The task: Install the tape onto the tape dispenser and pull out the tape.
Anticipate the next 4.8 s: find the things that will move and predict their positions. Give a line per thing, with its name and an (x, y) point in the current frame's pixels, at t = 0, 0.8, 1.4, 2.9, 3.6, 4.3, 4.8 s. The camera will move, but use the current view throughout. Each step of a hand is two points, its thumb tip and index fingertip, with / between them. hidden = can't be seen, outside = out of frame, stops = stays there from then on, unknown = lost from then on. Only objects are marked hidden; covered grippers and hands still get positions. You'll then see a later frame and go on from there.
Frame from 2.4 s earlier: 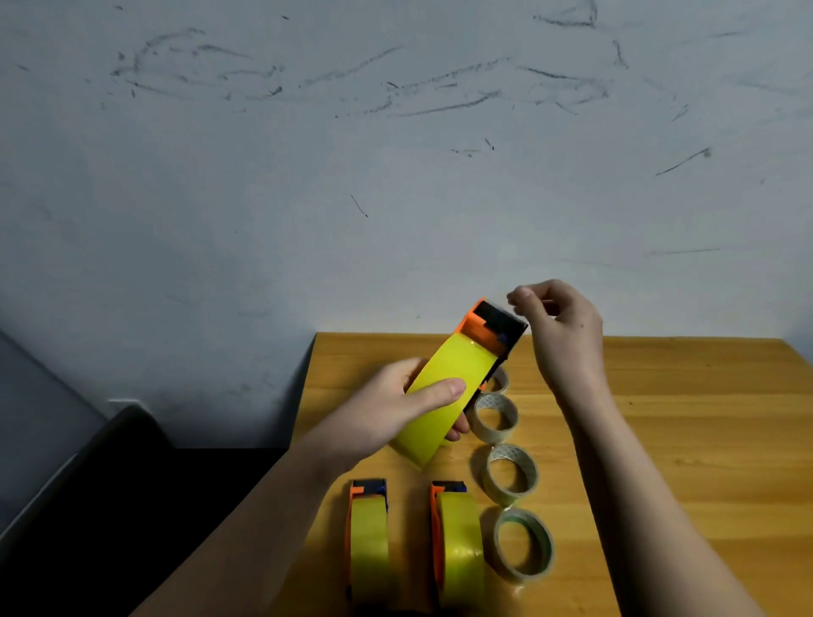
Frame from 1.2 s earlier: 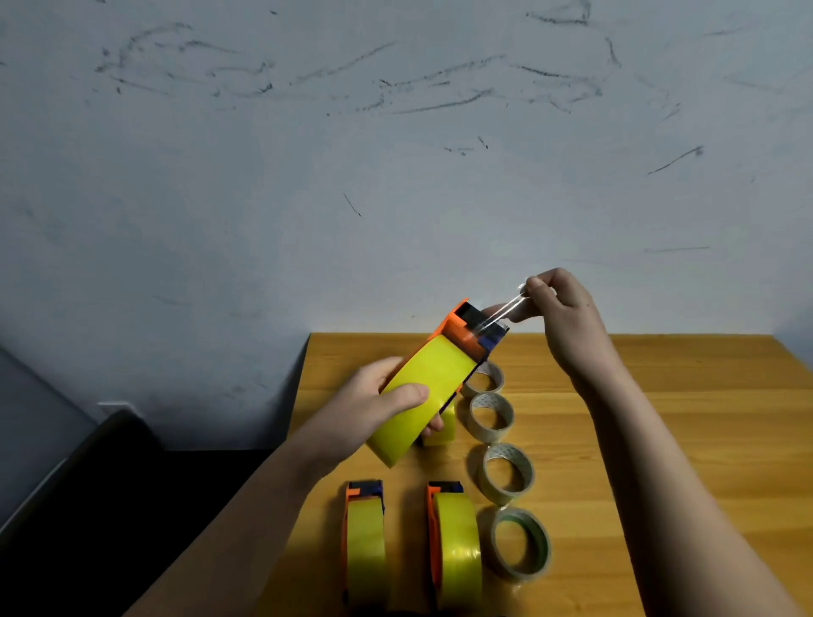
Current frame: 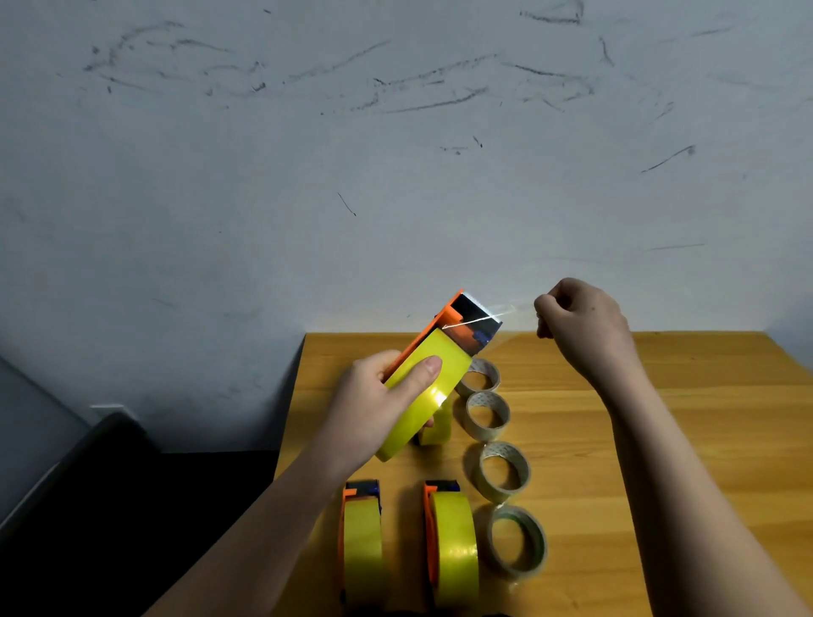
orange and blue tape dispenser with yellow tape roll: (432, 373) (432, 385) (431, 392) (438, 372) (426, 383) (419, 396) (411, 400)
left hand: (439, 362)/(435, 377) (438, 370)/(428, 397) (413, 367)/(428, 402) (426, 379)/(426, 394) (427, 374)/(425, 393) (409, 383)/(409, 404) (392, 388)/(396, 409)
right hand: (543, 303)/(540, 319) (529, 261)/(521, 278) (520, 262)/(510, 271) (566, 314)/(567, 323) (559, 322)/(485, 315) (561, 338)/(483, 326) (542, 334)/(473, 316)

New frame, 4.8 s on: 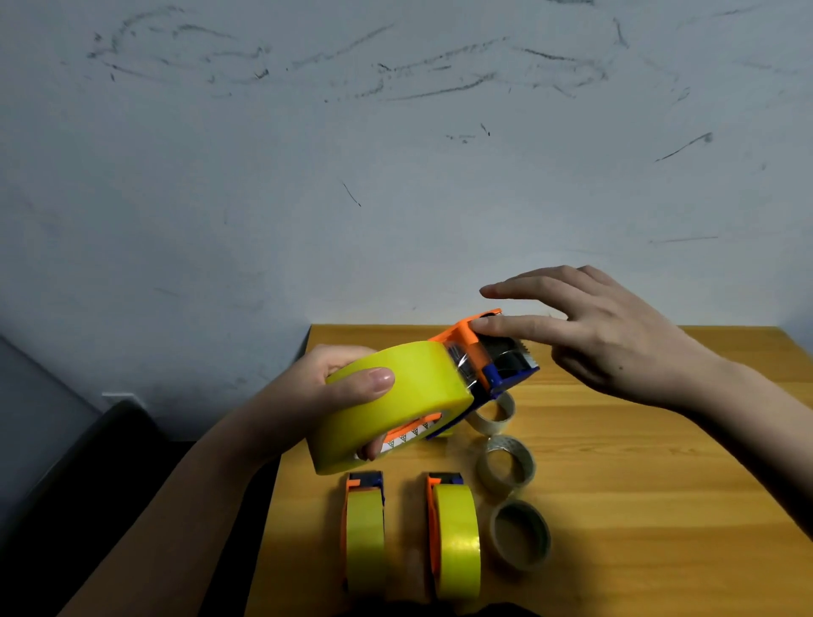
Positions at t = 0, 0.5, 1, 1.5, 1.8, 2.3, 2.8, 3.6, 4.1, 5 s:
orange and blue tape dispenser with yellow tape roll: (413, 392) (412, 391) (406, 397) (409, 391) (404, 389) (398, 388) (403, 393) (400, 373) (415, 357) (410, 392)
left hand: (393, 379)/(397, 401) (394, 375)/(390, 407) (385, 380)/(384, 407) (399, 347)/(378, 412) (389, 345)/(381, 395) (381, 347)/(377, 395) (382, 347)/(388, 387) (372, 356)/(376, 389) (399, 365)/(403, 369) (419, 365)/(414, 390)
right hand: (548, 327)/(477, 308) (557, 313)/(494, 340) (533, 353)/(495, 355) (534, 336)/(493, 341) (535, 332)/(490, 332) (531, 337)/(488, 353) (532, 342)/(493, 375) (545, 306)/(548, 270) (539, 279)/(546, 266) (523, 292)/(532, 282)

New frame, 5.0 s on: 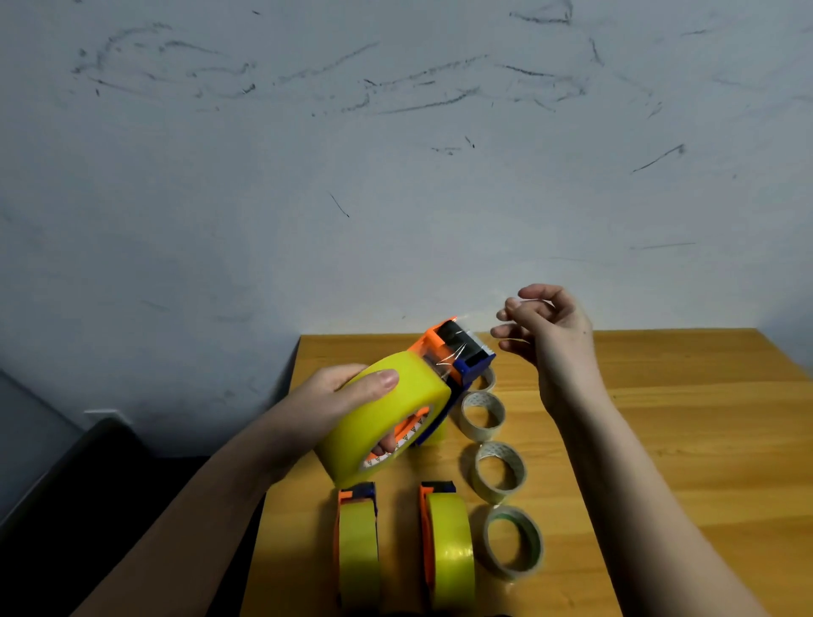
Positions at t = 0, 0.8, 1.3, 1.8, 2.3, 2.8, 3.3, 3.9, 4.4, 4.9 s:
left hand: (408, 376)/(404, 399) (394, 381)/(399, 400) (395, 408)/(389, 418) (388, 420)/(381, 421) (381, 423)/(377, 420) (379, 415)/(383, 411) (367, 398)/(380, 391) (362, 390)/(380, 399) (375, 390)/(390, 395) (372, 388)/(394, 388)
right hand: (509, 300)/(518, 291) (514, 319)/(527, 315) (520, 308)/(526, 304) (513, 331)/(518, 323) (531, 330)/(512, 324) (493, 346)/(484, 323) (475, 348)/(452, 330) (465, 342)/(457, 340) (496, 324)/(480, 298) (475, 333)/(474, 306)

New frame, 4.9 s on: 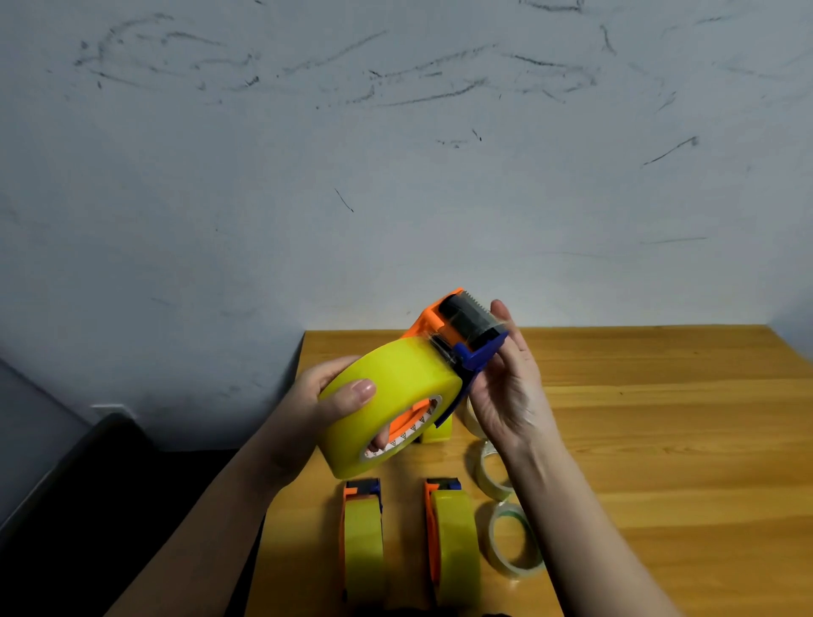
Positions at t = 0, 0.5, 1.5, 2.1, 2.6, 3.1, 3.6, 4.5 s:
orange and blue tape dispenser with yellow tape roll: (408, 385) (403, 385) (404, 389) (397, 390) (397, 391) (386, 400) stops
left hand: (380, 388)/(401, 387) (380, 388)/(389, 384) (385, 392)/(393, 387) (375, 390)/(383, 391) (376, 395)/(390, 386) (367, 405)/(377, 397) stops
right hand: (484, 331)/(483, 303) (473, 325)/(480, 318) (460, 324)/(457, 305) (497, 314)/(461, 300) (485, 331)/(462, 314) (479, 334)/(466, 328) (448, 352)/(441, 352) (453, 350)/(443, 352)

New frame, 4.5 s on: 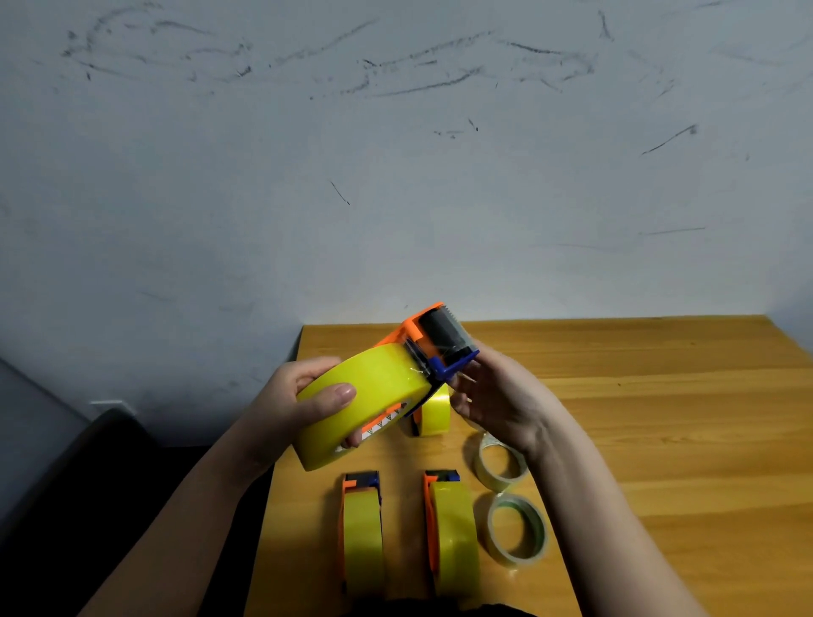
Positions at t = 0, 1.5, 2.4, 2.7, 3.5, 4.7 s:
orange and blue tape dispenser with yellow tape roll: (382, 388) (382, 389) (382, 385) (379, 386) (383, 386) (418, 366)
left hand: (364, 398)/(371, 385) (364, 407)/(370, 384) (375, 398)/(370, 381) (370, 402)/(368, 384) (366, 392)/(373, 384) (416, 347)/(421, 363)
right hand: (450, 342)/(439, 344) (466, 327)/(451, 327) (441, 343)/(431, 339) (441, 341)/(439, 338) (454, 336)/(437, 329) (496, 294)/(464, 309)

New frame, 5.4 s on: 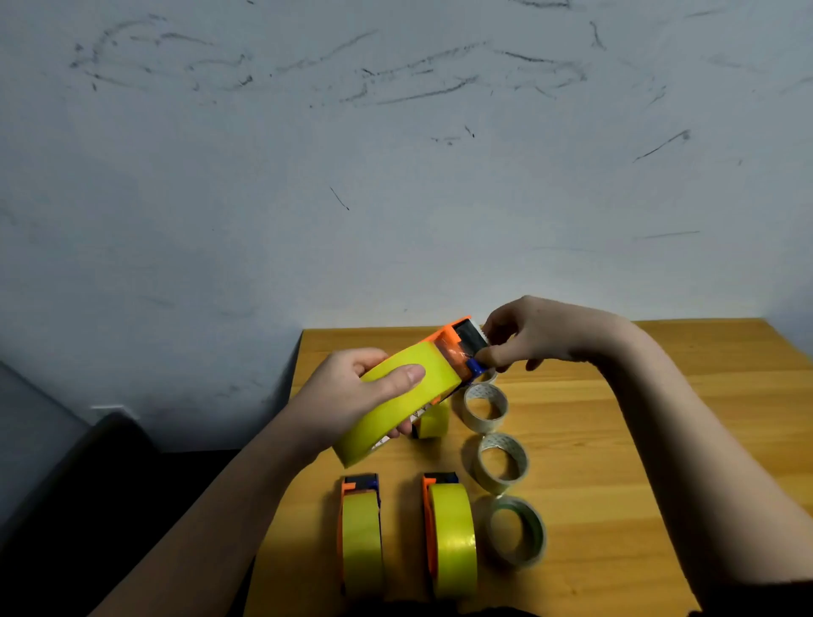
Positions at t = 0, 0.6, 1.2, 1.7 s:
orange and blue tape dispenser with yellow tape roll: (409, 389) (396, 374) (361, 385) (363, 395)
left hand: (421, 367)/(414, 382) (387, 337)/(401, 355) (369, 345)/(368, 358) (355, 386)/(357, 384)
right hand: (473, 359)/(478, 352) (472, 338)/(464, 337) (362, 367)/(359, 380) (363, 387)/(363, 390)

